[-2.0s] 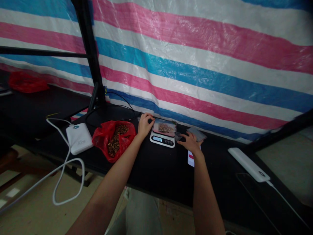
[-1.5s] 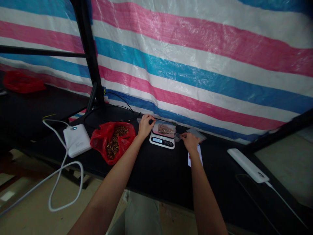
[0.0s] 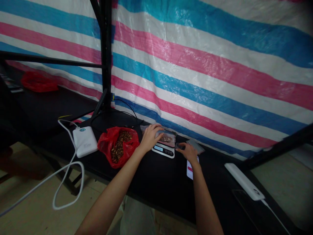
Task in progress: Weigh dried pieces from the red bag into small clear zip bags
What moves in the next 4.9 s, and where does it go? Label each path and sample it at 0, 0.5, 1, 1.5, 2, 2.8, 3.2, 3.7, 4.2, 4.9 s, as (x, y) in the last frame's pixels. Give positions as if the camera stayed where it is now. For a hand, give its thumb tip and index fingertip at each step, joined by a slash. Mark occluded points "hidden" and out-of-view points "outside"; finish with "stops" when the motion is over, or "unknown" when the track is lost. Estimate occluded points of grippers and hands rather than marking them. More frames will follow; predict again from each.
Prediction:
clear zip bag of dried pieces: (167, 139) (164, 140) (164, 140) (164, 140) (164, 140) (170, 139) (172, 137) (172, 137) (174, 135) (171, 137)
small clear plastic scoop: (180, 148) (171, 137) (127, 137) (128, 143) (131, 139) (186, 136) (182, 136) (180, 136) (184, 135) (188, 139)
red plastic bag of dried pieces: (119, 146) (121, 146) (124, 145) (127, 147) (126, 146) (121, 147) stops
left hand: (162, 134)/(164, 130) (101, 150)/(101, 144) (113, 149)/(111, 139) (115, 141)/(115, 136) (111, 135)/(111, 128) (175, 145)/(176, 133) (176, 139)/(176, 132) (176, 141)/(175, 134) (180, 140)/(179, 132) (172, 139)/(172, 130)
right hand: (177, 149)/(180, 145) (169, 140)/(173, 134) (130, 138)/(127, 135) (131, 146)/(123, 141) (131, 144)/(129, 137) (186, 138)/(188, 133) (183, 138)/(183, 135) (182, 138)/(184, 135) (185, 137)/(185, 131) (184, 138)/(188, 134)

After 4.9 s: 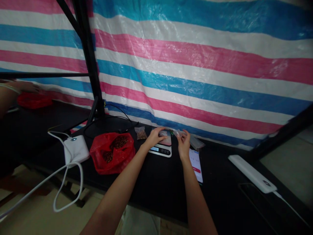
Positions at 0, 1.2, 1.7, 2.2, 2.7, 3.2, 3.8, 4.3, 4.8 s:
small clear plastic scoop: (182, 135) (178, 142) hidden hidden hidden hidden hidden (178, 142) (178, 142)
left hand: (167, 137)/(166, 128) (154, 127)/(155, 128) (154, 127)/(155, 127) (156, 129)/(157, 127) (157, 129)/(158, 129) (158, 131)/(160, 131) (156, 129)/(158, 130) stops
right hand: (178, 134)/(183, 130) (176, 143)/(180, 138) (167, 139)/(167, 138) (170, 139)/(166, 136) (161, 138)/(162, 137) (167, 138)/(165, 137) (171, 138)/(170, 139) (183, 136)/(183, 136) (186, 138)/(184, 136)

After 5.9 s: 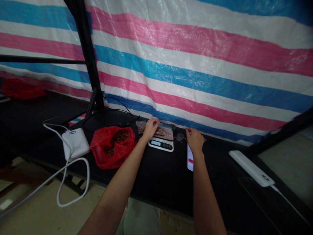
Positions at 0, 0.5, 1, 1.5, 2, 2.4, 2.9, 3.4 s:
clear zip bag of dried pieces: (163, 132) (164, 132) (165, 131) (166, 131) (166, 133) (166, 136) (168, 137) (148, 126)
left hand: (158, 123)/(160, 124) (158, 123)/(160, 123) (166, 125)/(166, 125) (164, 121)/(165, 123) (166, 122)/(166, 124) (168, 125)/(168, 126) (169, 126)/(169, 128) (150, 118)/(149, 120)
right hand: (187, 130)/(186, 130) (170, 130)/(170, 130) (173, 126)/(171, 126) (173, 126)/(175, 123) (172, 127)/(174, 123) (171, 127)/(171, 128) (171, 128)/(170, 130) (197, 140)/(195, 132)

